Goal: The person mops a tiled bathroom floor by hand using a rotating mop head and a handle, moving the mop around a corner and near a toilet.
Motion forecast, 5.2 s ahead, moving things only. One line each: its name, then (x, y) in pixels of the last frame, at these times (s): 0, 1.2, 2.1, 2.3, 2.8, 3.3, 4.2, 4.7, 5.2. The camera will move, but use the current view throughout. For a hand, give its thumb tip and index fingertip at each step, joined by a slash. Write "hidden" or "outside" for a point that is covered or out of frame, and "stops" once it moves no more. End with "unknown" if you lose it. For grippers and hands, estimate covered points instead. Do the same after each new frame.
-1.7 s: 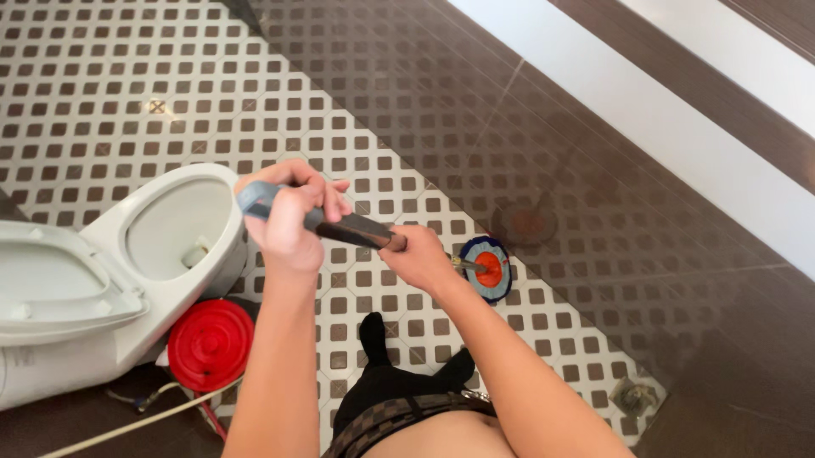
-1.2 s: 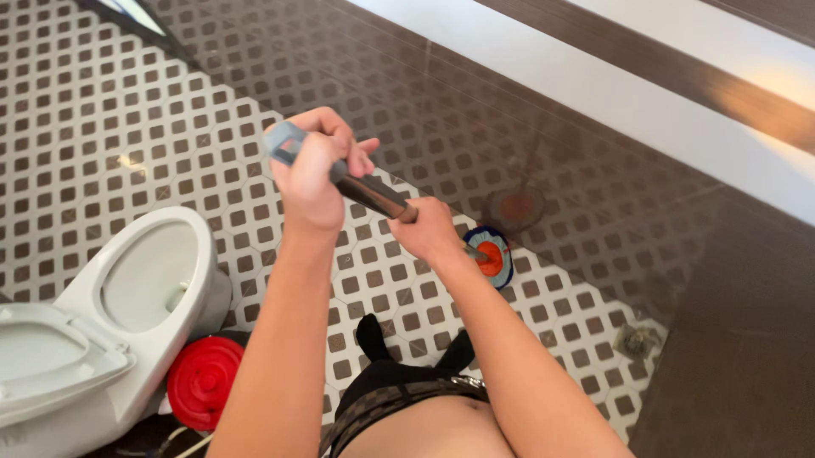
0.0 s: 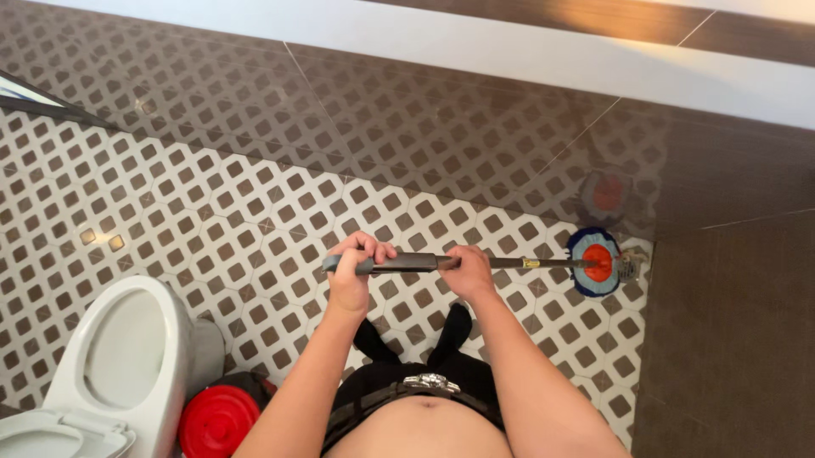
spin mop with grey handle and round blue-orange head: (430, 262) (208, 326) (121, 398) (114, 398) (180, 337) (306, 265) (447, 289) (402, 288) (249, 309)
left hand: (363, 254)/(371, 259) outside/(37, 404) outside outside outside/(0, 405) (164, 253)/(188, 261) (382, 276)/(395, 286) (319, 280)/(335, 290) (69, 349)/(112, 347)
right hand: (446, 268)/(451, 258) (252, 314)/(229, 296) (185, 369)/(198, 352) (178, 375)/(192, 361) (228, 331)/(248, 321) (329, 270)/(343, 272) (463, 289)/(465, 286) (418, 289)/(425, 283) (288, 305)/(293, 295)

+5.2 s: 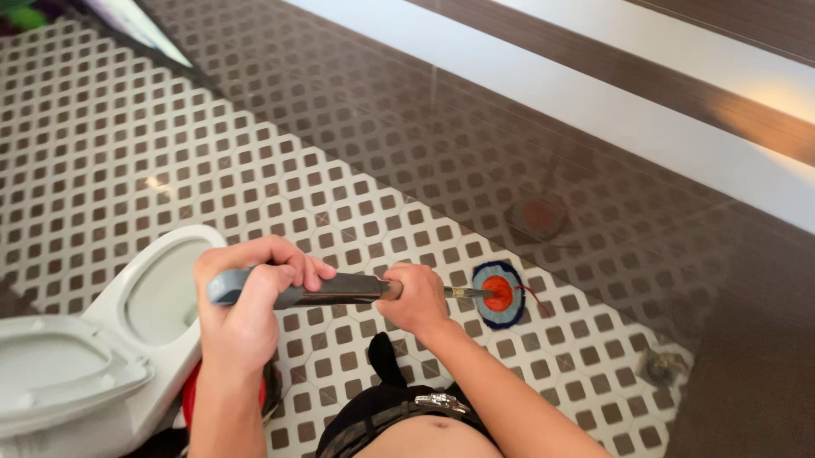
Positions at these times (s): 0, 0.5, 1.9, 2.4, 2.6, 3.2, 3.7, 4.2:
spin mop with grey handle and round blue-orange head: (376, 289) (302, 303) (326, 302) (454, 281) (496, 275) (515, 307) (487, 306) (374, 293)
left hand: (278, 271)/(302, 281) (205, 326)/(228, 326) (200, 329)/(227, 321) (390, 258)/(406, 261) (449, 244)/(461, 254) (469, 282)/(481, 292) (439, 277)/(447, 294) (280, 277)/(289, 303)
right hand: (384, 299)/(389, 291) (320, 289)/(331, 285) (349, 310)/(360, 299) (458, 291)/(465, 287) (493, 288)/(501, 286) (521, 316)/(523, 312) (487, 310)/(497, 298) (391, 295)/(385, 284)

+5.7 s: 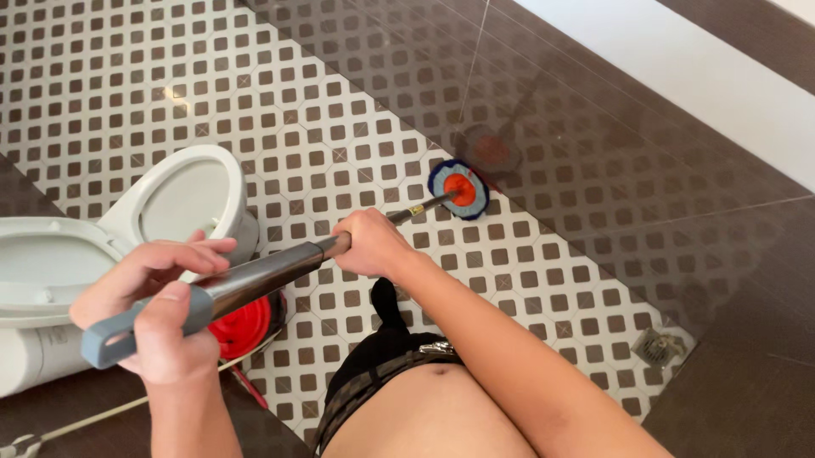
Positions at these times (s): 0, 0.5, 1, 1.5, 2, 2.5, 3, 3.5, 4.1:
spin mop with grey handle and round blue-orange head: (318, 251) (387, 228) (487, 227) (542, 272) (509, 269) (399, 237) (329, 247) (330, 247) (281, 257)
left hand: (176, 299)/(202, 270) (270, 200)/(288, 181) (421, 184)/(444, 189) (505, 243)/(520, 256) (465, 246)/(481, 253) (310, 226)/(334, 230) (216, 292)/(246, 281) (226, 328)/(259, 301) (118, 335)/(178, 284)
right hand: (344, 254)/(339, 248) (392, 240)/(401, 243) (481, 244)/(490, 233) (533, 283)/(543, 278) (511, 279)/(532, 265) (415, 250)/(432, 212) (350, 247)/(356, 198) (346, 247)/(328, 212) (311, 256)/(317, 243)

